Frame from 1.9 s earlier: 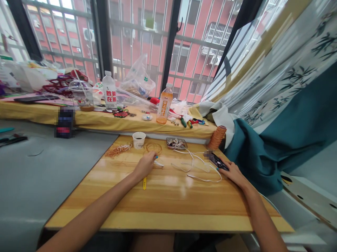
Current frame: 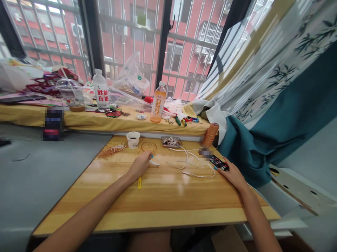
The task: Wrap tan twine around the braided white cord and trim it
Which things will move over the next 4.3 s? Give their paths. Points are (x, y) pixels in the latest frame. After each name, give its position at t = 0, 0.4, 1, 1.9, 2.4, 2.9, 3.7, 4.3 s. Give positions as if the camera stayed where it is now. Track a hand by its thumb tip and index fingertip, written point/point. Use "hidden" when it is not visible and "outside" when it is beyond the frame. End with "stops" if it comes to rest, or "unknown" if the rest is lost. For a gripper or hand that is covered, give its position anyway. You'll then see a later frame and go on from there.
short braided white cord with tan twine: (154, 163) (154, 163) (154, 163) (154, 163) (154, 163) (154, 163) (154, 164) (151, 154)
left hand: (150, 156)/(152, 158) (151, 156)/(152, 159) (150, 157)/(153, 159) (150, 157)/(152, 158) (151, 157)/(152, 159) (151, 157)/(152, 159) (151, 157)/(152, 159) (146, 150)/(148, 152)
right hand: (218, 167)/(222, 158) (218, 168)/(219, 161) (218, 167)/(222, 156) (220, 173)/(223, 165) (220, 171)/(225, 162) (214, 167)/(215, 159) (236, 166)/(232, 162) (149, 158)/(146, 161)

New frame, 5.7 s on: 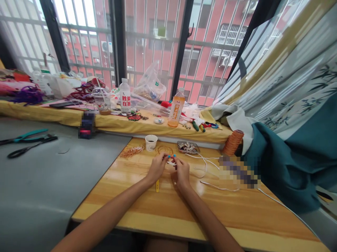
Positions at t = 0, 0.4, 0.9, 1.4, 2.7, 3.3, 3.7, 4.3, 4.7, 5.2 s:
short braided white cord with tan twine: (171, 162) (172, 164) (173, 162) (170, 161) (170, 161) (170, 164) (169, 164) (168, 165) stops
yellow tweezers: (157, 184) (157, 184) (157, 184) (157, 184) (157, 184) (164, 180) stops
left hand: (168, 156)/(170, 158) (169, 159)/(171, 160) (169, 159)/(171, 160) (166, 156)/(169, 156) (169, 154)/(171, 158) (169, 162)/(171, 160) (169, 165)/(170, 162) (168, 166)/(170, 165) (169, 167)/(171, 167) (169, 168)/(169, 168)
right hand: (174, 156)/(170, 160) (175, 154)/(171, 157) (177, 156)/(175, 159) (171, 161)/(170, 156) (173, 159)/(172, 162) (173, 159)/(172, 161) (171, 160)/(170, 162) stops

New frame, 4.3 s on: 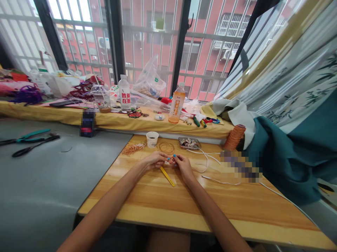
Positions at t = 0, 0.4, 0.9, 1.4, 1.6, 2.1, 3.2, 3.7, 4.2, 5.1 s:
short braided white cord with tan twine: (170, 161) (169, 162) (168, 163) (171, 159) (172, 160) (171, 160) (170, 158) (179, 159) (180, 159) (182, 162)
left hand: (170, 161)/(172, 160) (171, 162)/(173, 162) (171, 164)/(171, 163) (169, 160)/(171, 159) (170, 159)/(172, 157) (170, 159)/(172, 157) (165, 151)/(169, 152) (173, 163)/(174, 162) (177, 157)/(177, 161) (179, 164)/(176, 166)
right hand: (173, 155)/(172, 159) (172, 156)/(171, 160) (171, 157)/(171, 160) (174, 157)/(171, 160) (173, 155)/(172, 158) (173, 155)/(172, 158) (172, 156)/(172, 157) (183, 155)/(183, 154) (180, 154)/(182, 156) (182, 154)/(185, 158)

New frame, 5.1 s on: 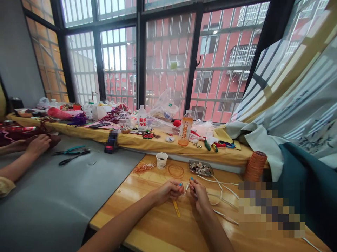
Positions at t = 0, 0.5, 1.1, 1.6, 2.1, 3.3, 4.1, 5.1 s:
short braided white cord with tan twine: (187, 188) (184, 185) (182, 179) (182, 180) (181, 180) (183, 180) (178, 179) (178, 184)
left hand: (183, 189)/(180, 191) (181, 185)/(180, 188) (180, 182)/(181, 182) (176, 173)/(177, 176) (177, 178)/(179, 181) (175, 178)/(173, 180) (178, 178)/(176, 181) (179, 186)/(179, 190)
right hand: (188, 178)/(191, 183) (188, 174)/(187, 177) (183, 174)/(183, 177) (183, 175)/(183, 180) (182, 176)/(182, 180) (186, 174)/(187, 179) (178, 176)/(179, 181) (183, 175)/(183, 180)

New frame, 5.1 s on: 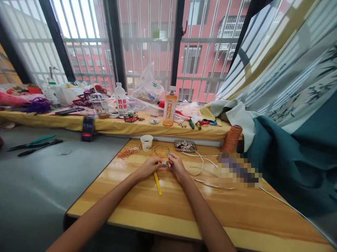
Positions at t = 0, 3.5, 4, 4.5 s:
short braided white cord with tan twine: (165, 163) (172, 167) stops
black-handled scissors: (38, 148) (38, 148) (38, 148) (94, 162)
left hand: (164, 165)/(164, 168) (79, 159)/(75, 159) (79, 157)/(74, 151) (99, 155)/(101, 150)

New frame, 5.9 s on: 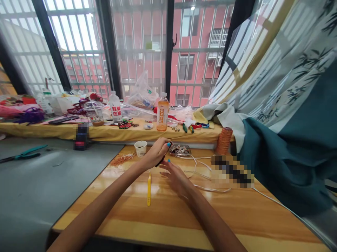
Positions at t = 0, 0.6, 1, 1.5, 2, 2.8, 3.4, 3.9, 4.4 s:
short braided white cord with tan twine: (166, 171) (166, 171) (166, 171) (170, 174) (172, 178) (162, 158) stops
black-handled scissors: (164, 153) (172, 157) (175, 156) (177, 157) (180, 159) (170, 167) (168, 169) stops
left hand: (168, 144)/(173, 146) (169, 165)/(175, 154) (163, 164)/(161, 164) (167, 170)/(165, 169) (169, 177)/(168, 175) (158, 158)/(160, 158) stops
right hand: (167, 161)/(162, 161) (176, 157)/(173, 150) (179, 159)/(174, 150) (178, 157)/(177, 150) (180, 156)/(180, 152) (170, 166)/(166, 170) (168, 168)/(164, 171) stops

